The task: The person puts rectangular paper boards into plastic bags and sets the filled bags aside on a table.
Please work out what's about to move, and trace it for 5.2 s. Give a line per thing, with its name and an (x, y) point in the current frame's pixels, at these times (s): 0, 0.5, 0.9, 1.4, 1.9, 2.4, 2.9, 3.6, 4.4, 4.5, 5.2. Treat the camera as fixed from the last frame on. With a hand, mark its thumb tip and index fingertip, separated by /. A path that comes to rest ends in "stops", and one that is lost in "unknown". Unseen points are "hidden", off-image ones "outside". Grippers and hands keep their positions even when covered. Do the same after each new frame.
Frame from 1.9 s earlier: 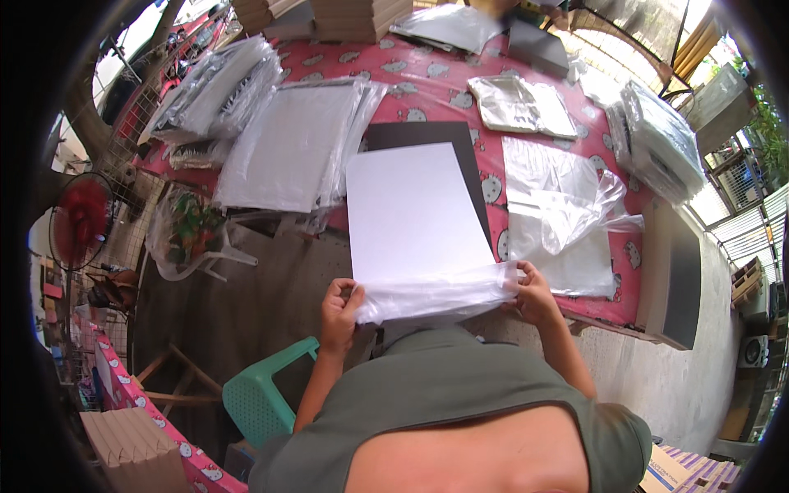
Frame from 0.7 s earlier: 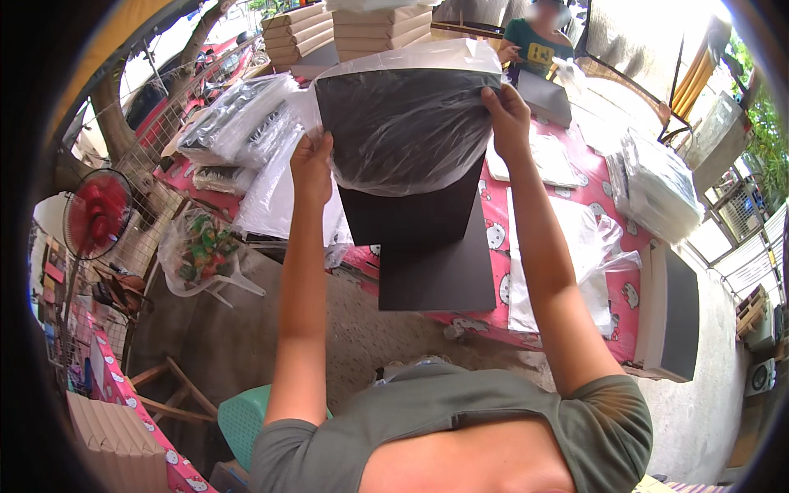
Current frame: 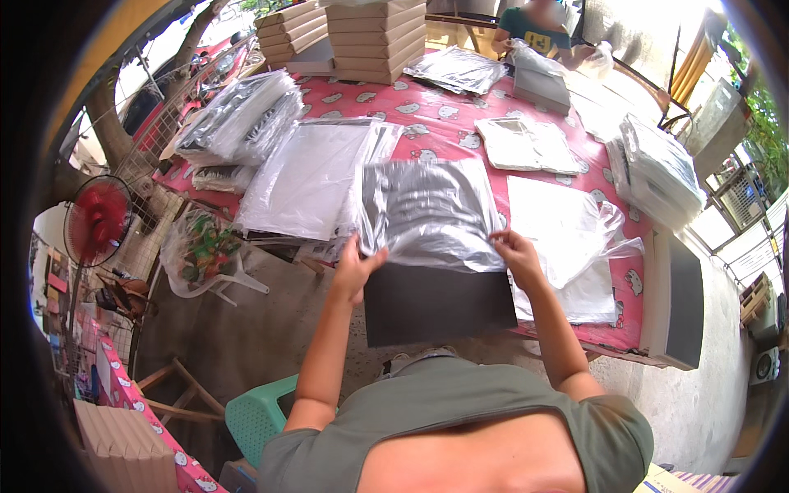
black and white paper board: (434, 253) (442, 285) (432, 283) (400, 233) (313, 178) (305, 189) stops
clear plastic bag: (427, 214) (440, 257) (432, 283) (401, 231) (317, 176) (307, 187) stops
clear plastic bag: (594, 240) (594, 240) (594, 240) (594, 240) (596, 245) (512, 281) (481, 281) (506, 277) (534, 302) (556, 304) (445, 310)
left hand: (382, 255)/(363, 233) (364, 290)/(358, 265) (356, 335)/(363, 316) (334, 245)/(327, 254) (250, 216)/(244, 230) (427, 253)/(418, 199) (417, 232)/(412, 221) (421, 251)/(430, 245) (338, 289)/(355, 297) (365, 303)/(375, 307) (380, 302)/(386, 305)
right hand: (493, 245)/(495, 230) (527, 306)/(518, 281) (500, 361)/(502, 330) (423, 319)/(427, 287) (550, 267)/(561, 260) (483, 273)/(480, 267) (515, 228)/(513, 226) (524, 259)/(520, 249) (508, 332)/(493, 325) (505, 324)/(492, 317) (516, 292)/(509, 292)

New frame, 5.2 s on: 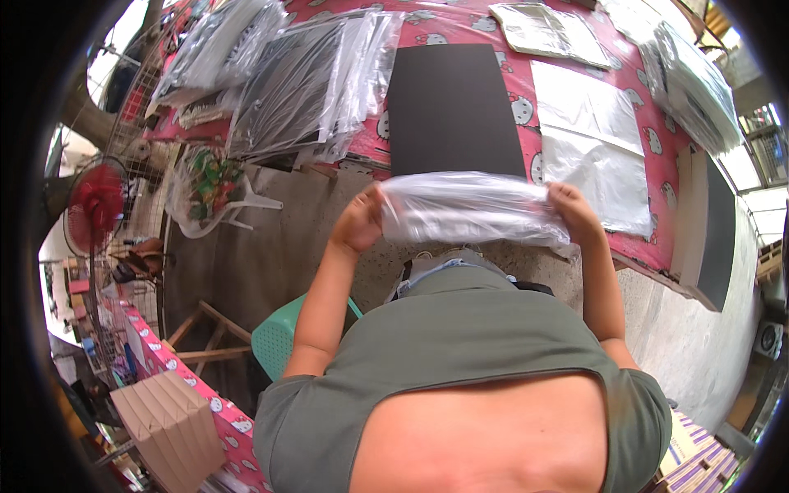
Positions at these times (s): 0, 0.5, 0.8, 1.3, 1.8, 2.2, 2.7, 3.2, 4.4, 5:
black and white paper board: (454, 117) (454, 117) (447, 146) (428, 15) (447, 2) (449, 20) (456, 114) (457, 155) (286, 91) (298, 86)
clear plastic bag: (471, 210) (459, 200) (459, 220) outside outside (447, 7) (454, 107) (459, 155) (289, 89) (298, 87)
clear plastic bag: hidden hidden hidden hidden hidden hidden hidden hidden (587, 141) (542, 162)
left hand: (391, 200)/(400, 203) (407, 194)/(406, 205) (393, 214)/(391, 213) outside (371, 72)/(362, 69) (390, 101)/(380, 83) (405, 159)/(388, 139) (380, 219)/(376, 207) (249, 142)/(234, 160) (486, 158)/(485, 92)
right hand: (548, 188)/(540, 187) (525, 187)/(534, 180) (550, 207)/(547, 193) outside (506, 40)/(509, 38) (514, 79)/(511, 72) (526, 148)/(528, 134) (550, 228)/(538, 209) (523, 169)/(530, 167) (532, 146)/(529, 139)

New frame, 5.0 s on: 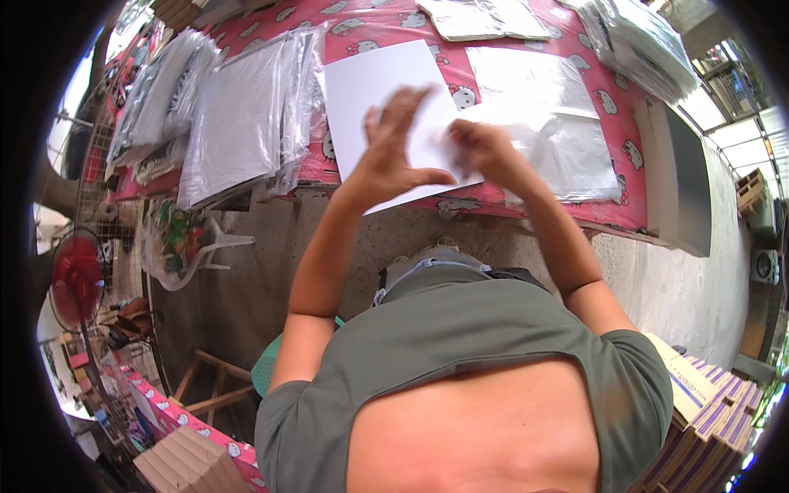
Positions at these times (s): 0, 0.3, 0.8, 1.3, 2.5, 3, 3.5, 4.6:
clear plastic bag: (493, 150) (398, 184) (398, 166) (299, 191) (440, 203) (394, 202) (398, 201) (385, 195)
clear plastic bag: hidden hidden hidden (584, 115) (543, 113) stops
left hand: (432, 160)/(417, 94) (394, 140)/(394, 136) (311, 130)/(342, 127) (318, 151)/(326, 152) (392, 174)/(401, 178) (229, 217)/(258, 177) (222, 219)/(262, 168) (253, 203)/(291, 161)
right hand: (480, 137)/(476, 130) (450, 142)/(455, 132) (467, 106)/(468, 101) (574, 152)/(578, 143) (428, 146)/(433, 156) (477, 211)/(463, 201) (488, 207)/(462, 185) (474, 195)/(462, 196)

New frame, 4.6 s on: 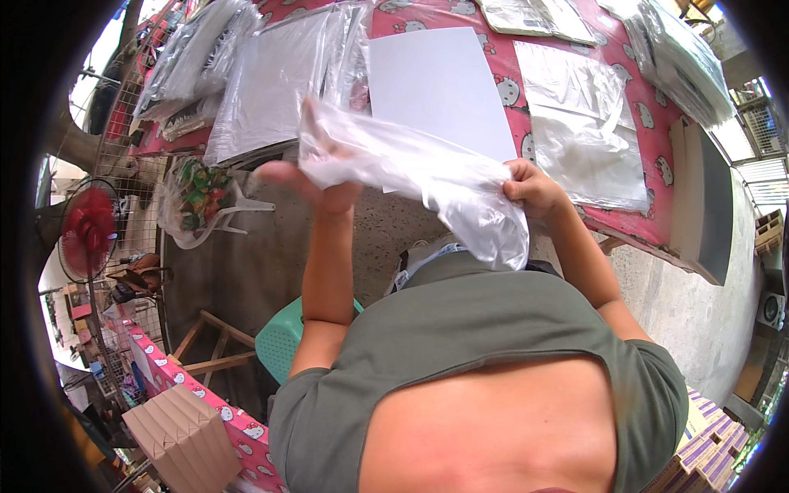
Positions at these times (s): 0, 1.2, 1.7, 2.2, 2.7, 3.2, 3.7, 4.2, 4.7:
black and white paper board: (438, 96) (426, 135) (405, 15) (424, 113) (410, 103) (256, 105) (276, 101) stops
clear plastic bag: (419, 175) (460, 177) (408, 19) (426, 100) (420, 88) (269, 92) (284, 92) (284, 81) (278, 90)
clear plastic bag: (586, 117) (586, 117) (586, 117) (586, 117) (586, 117) (586, 117) (586, 117) (586, 117) (523, 185)
left hand: (282, 169)/(325, 130) (293, 176)/(293, 148) (348, 113)/(351, 117) (359, 176)/(348, 173) (369, 106)/(342, 111) (226, 146)/(220, 174) (232, 153)/(215, 175) (236, 138)/(210, 145) (483, 192)/(471, 117)
right hand: (507, 185)/(494, 184) (586, 116)/(577, 99) (479, 86)/(480, 85) (485, 154)/(483, 147) (462, 212)/(463, 187) (577, 159)/(580, 150) (578, 159)/(579, 152) (589, 163)/(604, 144) (477, 161)/(477, 157)

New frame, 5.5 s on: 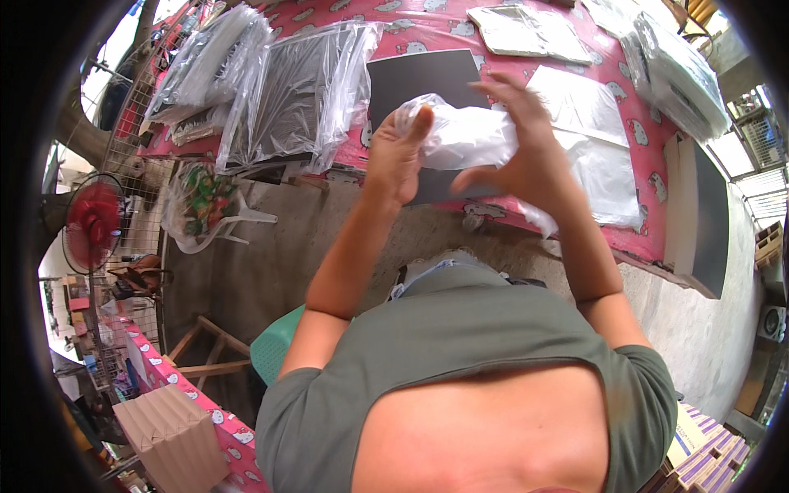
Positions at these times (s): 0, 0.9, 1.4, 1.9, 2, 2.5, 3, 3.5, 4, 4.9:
black and white paper board: (425, 80) (425, 80) (425, 80) (425, 80) (425, 80) (425, 80) (425, 80) (425, 80) (425, 80) (409, 172)
clear plastic bag: (466, 138) (463, 157) (409, 141) (412, 147) (437, 161) (353, 227) (383, 217) (466, 206) (459, 201) (458, 237)
left hand: (427, 101)/(427, 111) (369, 148)/(369, 142) (350, 123)/(349, 115) (348, 128)/(352, 125) (393, 191)/(395, 188) (248, 199)/(251, 197) (263, 199)/(283, 188) (394, 197)/(398, 196) (391, 201)/(386, 203) (373, 239)/(373, 224)
right hand: (480, 140)/(492, 88) (487, 102)/(504, 98) (474, 104)/(489, 102) (477, 72)/(471, 71) (521, 70)/(503, 80) (483, 212)/(460, 204) (485, 201)/(457, 187) (531, 187)/(533, 184) (528, 175)/(535, 174) (559, 208)/(552, 199)

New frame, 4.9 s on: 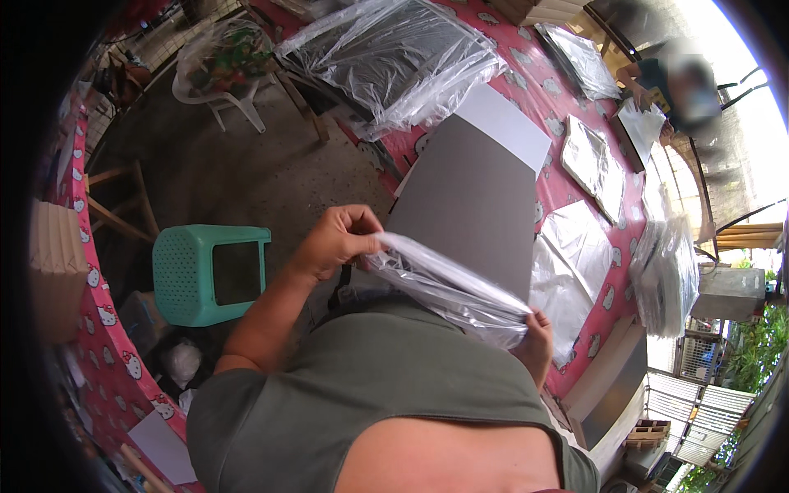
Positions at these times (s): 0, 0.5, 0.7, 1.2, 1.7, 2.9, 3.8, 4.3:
black and white paper board: (466, 219) (537, 83) (542, 86) (484, 204) (501, 261) (528, 97) outside (414, 5)
clear plastic bag: (446, 290) (560, 63) (545, 78) (489, 184) (499, 254) (529, 96) outside (424, 3)
left hand: (381, 243)/(388, 230) (477, 29)/(479, 32) (439, 116)/(432, 122) (401, 202)/(401, 180) (365, 245)/(361, 230) (396, 55)/(404, 43) (299, 104)/(311, 107) (249, 148)/(262, 150)
right hand: (525, 314)/(524, 304) (600, 135)/(595, 137) (532, 176)/(532, 171) (533, 244)/(528, 239) (487, 334)/(495, 318) (518, 176)/(532, 157) (445, 154)/(459, 134) (431, 167)/(442, 150)

